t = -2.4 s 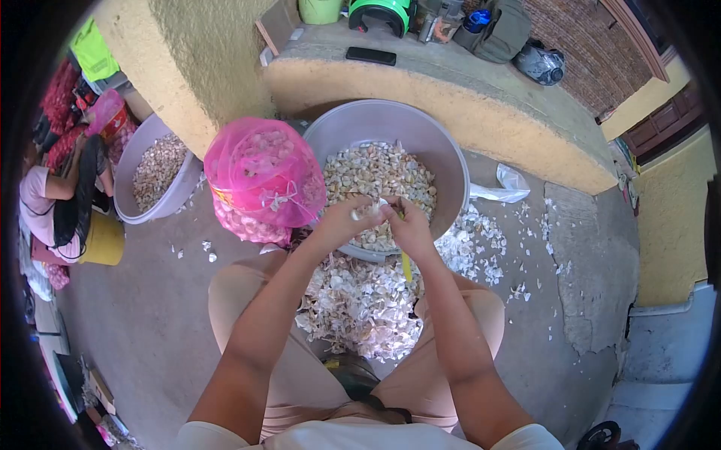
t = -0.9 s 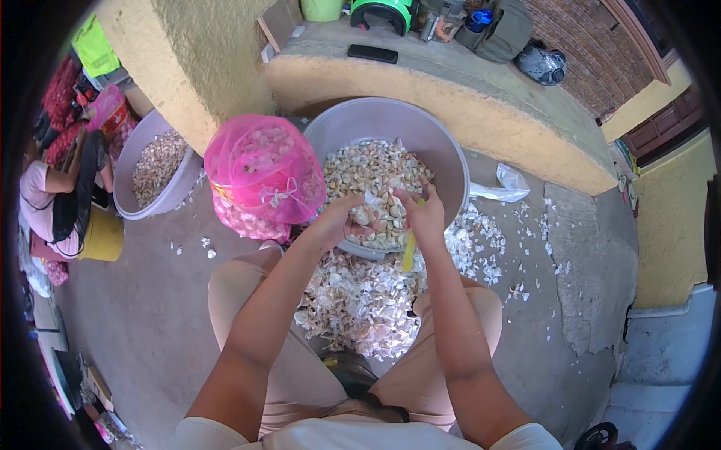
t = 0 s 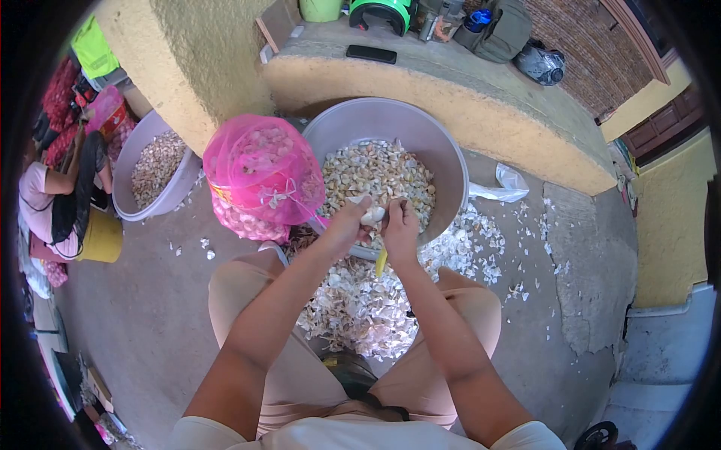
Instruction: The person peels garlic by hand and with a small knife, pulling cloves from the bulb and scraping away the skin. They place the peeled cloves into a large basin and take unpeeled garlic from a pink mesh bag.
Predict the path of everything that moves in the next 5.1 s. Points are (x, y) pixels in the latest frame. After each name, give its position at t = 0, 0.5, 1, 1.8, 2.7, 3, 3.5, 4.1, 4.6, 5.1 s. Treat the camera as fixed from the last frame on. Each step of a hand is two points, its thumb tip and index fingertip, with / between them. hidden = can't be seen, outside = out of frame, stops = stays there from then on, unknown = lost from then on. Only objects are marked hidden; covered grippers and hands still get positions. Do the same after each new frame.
small yellow-handled knife: (386, 243) (385, 242) (383, 241) (395, 235) (396, 226) (402, 235) (406, 239) (403, 234) (404, 234) hidden
partly peeled garlic piece: (371, 213) (369, 198) (372, 207) (388, 201) (377, 211) (379, 209) (386, 210) (389, 209) (382, 208) hidden
left hand: (365, 194)/(376, 215) (370, 198)/(367, 210) (369, 203)/(380, 211) (361, 198)/(360, 214) (382, 214)/(380, 210) (369, 202)/(371, 207) (370, 188)/(369, 183) (368, 191)/(371, 190) (377, 203)/(379, 208) (455, 259)/(464, 240)
right hand: (381, 204)/(379, 208) (374, 201)/(378, 196) (382, 204)/(379, 204) (396, 190)/(389, 186) (375, 223)/(385, 211) (376, 218)/(381, 211) (382, 212)/(392, 214) (383, 216)/(386, 206) (389, 213)/(388, 203) (398, 200)/(405, 184)

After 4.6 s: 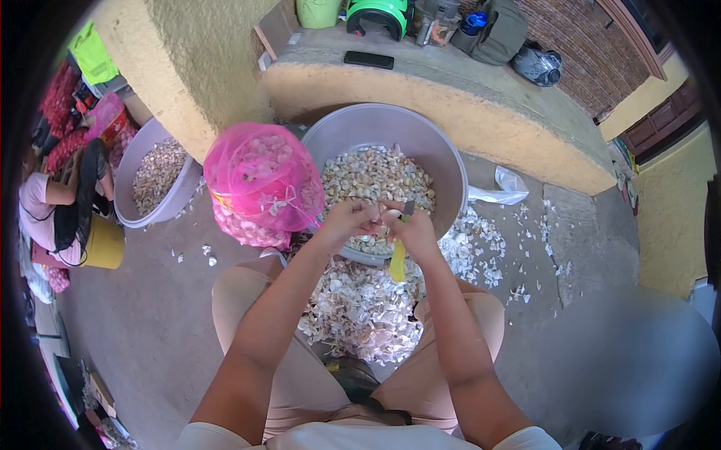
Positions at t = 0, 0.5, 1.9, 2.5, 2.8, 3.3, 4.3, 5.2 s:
left hand: (375, 209)/(377, 213) (451, 263)/(459, 244) (455, 436)/(472, 419) (421, 438)/(435, 425) (411, 430)/(424, 418) (267, 199)/(270, 195) (252, 195)/(249, 194) (248, 177)/(255, 182)
right hand: (387, 219)/(386, 208) (397, 205)/(403, 189) (383, 217)/(382, 209) (381, 219)/(379, 214) (381, 218)/(379, 221) (378, 240)/(382, 244) (377, 254)/(376, 253) (377, 253)/(386, 244)

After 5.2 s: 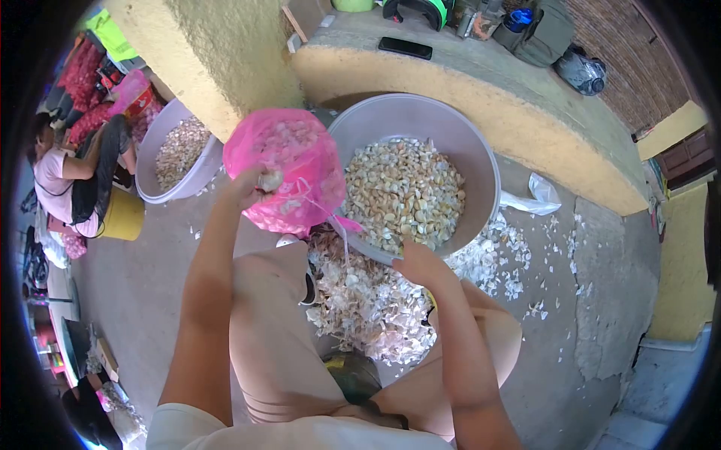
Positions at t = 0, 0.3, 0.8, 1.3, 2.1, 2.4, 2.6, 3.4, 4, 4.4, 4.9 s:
small yellow-handled knife: hidden (415, 272) (432, 308) (432, 302) (421, 295) (456, 292) (421, 311) (427, 283) (429, 273) (418, 275) (421, 275)
whole white garlic bulb: (269, 180) (311, 228) (394, 266) (405, 267) (397, 273) (377, 249) (374, 249) (385, 255) (400, 242) stops
left hand: (267, 166)/(274, 171) (300, 209)/(321, 216) (402, 259)/(408, 273) (410, 259)/(421, 265) (399, 241)/(409, 257) (368, 219)/(394, 239) (363, 219)/(391, 237) (383, 224)/(398, 249) (389, 246)/(387, 222) (382, 245)/(377, 235) (382, 243)/(380, 236)
right hand: (395, 262)/(407, 251) (384, 251)/(393, 242) (397, 287)/(417, 265) (408, 279)/(417, 267) (404, 269)/(418, 273) (435, 271)/(440, 268) (399, 311)/(405, 299) (395, 261)/(403, 240) (400, 255)/(415, 237) (391, 254)/(411, 239) (398, 253)/(417, 236)

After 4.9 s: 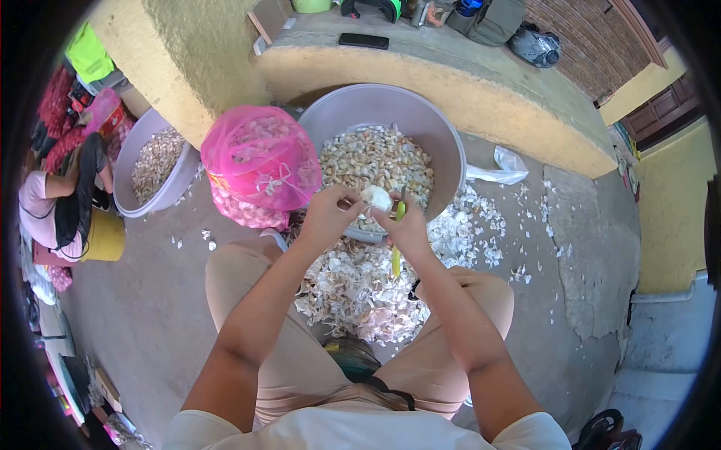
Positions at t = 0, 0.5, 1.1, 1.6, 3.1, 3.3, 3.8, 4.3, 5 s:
small yellow-handled knife: (399, 232) (407, 230) (400, 232) (411, 239) (426, 225) (424, 224) (419, 229) (422, 233) (410, 224)
whole white garlic bulb: (375, 201) (381, 204) (375, 203) (383, 218) (411, 188) (410, 186) (394, 202) (396, 209) (389, 200)
left hand: (359, 205)/(356, 199) (334, 232)/(333, 227) (357, 212)/(355, 201) (363, 224)/(365, 214) (401, 190)/(399, 187) (399, 191)/(398, 189) (382, 219)/(383, 208) (369, 237)/(368, 228) (379, 199)/(379, 187)
right hand: (374, 212)/(390, 198) (388, 210)/(395, 197) (378, 210)/(389, 200) (390, 213)/(392, 217) (425, 187)/(424, 192) (419, 187)/(420, 192) (394, 212)/(400, 202) (393, 218)/(401, 200) (386, 206)/(393, 210)

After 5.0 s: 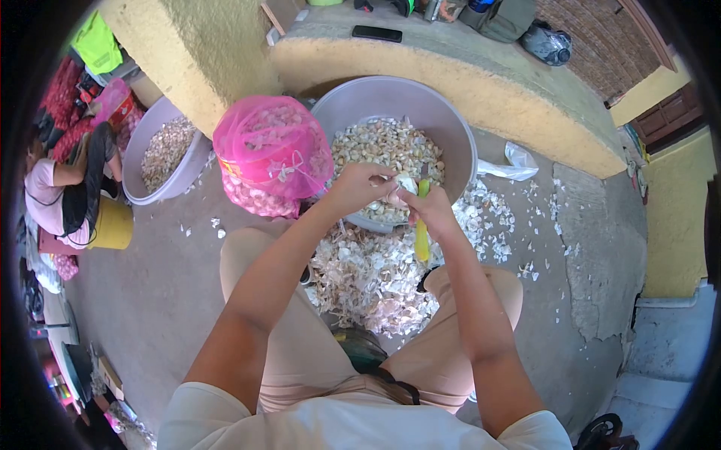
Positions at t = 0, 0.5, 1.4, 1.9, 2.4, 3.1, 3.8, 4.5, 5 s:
small yellow-handled knife: (422, 211) (422, 210) (419, 211) (416, 218) (419, 221) (418, 227) (424, 226) (417, 205) (419, 207)
whole white garlic bulb: (402, 188) (401, 185) (398, 186) (388, 197) (394, 197) (388, 210) (383, 187) (376, 178) (376, 181)
left hand: (392, 186)/(393, 175) (391, 179)/(390, 169) (379, 180)/(376, 176) (366, 193)/(365, 190) (386, 199)/(386, 187) (370, 201)/(368, 195) (383, 195)/(380, 175) stops
right hand: (399, 193)/(406, 198) (397, 191)/(402, 191) (397, 193)/(402, 186) (392, 205)/(392, 190) (388, 209)/(397, 192) (388, 218)/(391, 203) (403, 191)/(402, 194) (400, 202)/(397, 174) (398, 200)/(392, 180)

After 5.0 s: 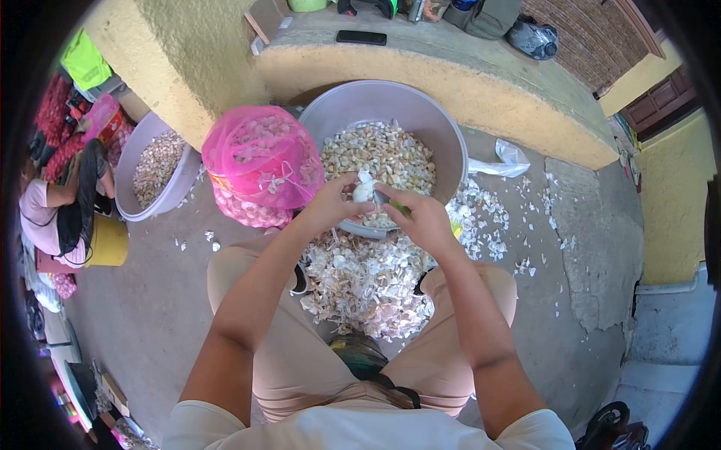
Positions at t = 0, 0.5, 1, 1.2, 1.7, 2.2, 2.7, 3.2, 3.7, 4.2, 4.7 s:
small yellow-handled knife: (410, 214) (409, 212) (406, 221) (410, 225) (411, 221) (400, 214) (408, 226) (407, 232) (404, 242) (391, 210) (395, 208)
whole white garlic bulb: (365, 190) (364, 190) (363, 185) (365, 185) (357, 186) (365, 210) (356, 192) (356, 194) (353, 192) (356, 195) (359, 195)
left hand: (374, 207)/(369, 183) (370, 208)/(365, 184) (368, 202)/(359, 178) (367, 202)/(356, 176) (358, 202)/(354, 174) (374, 217)/(369, 196) (353, 193)/(350, 181) (343, 181)/(362, 186) (342, 179)/(360, 184) (346, 180)/(360, 181) (350, 182)/(360, 182)
right hand: (388, 208)/(381, 188) (385, 204)/(380, 183) (387, 191)/(381, 179) (399, 185)/(391, 177) (401, 185)/(392, 181) (380, 195)/(384, 207) (390, 209)/(393, 216) (381, 216)/(393, 210) (387, 244)/(394, 225) (374, 210)/(371, 181) (379, 204)/(374, 180)

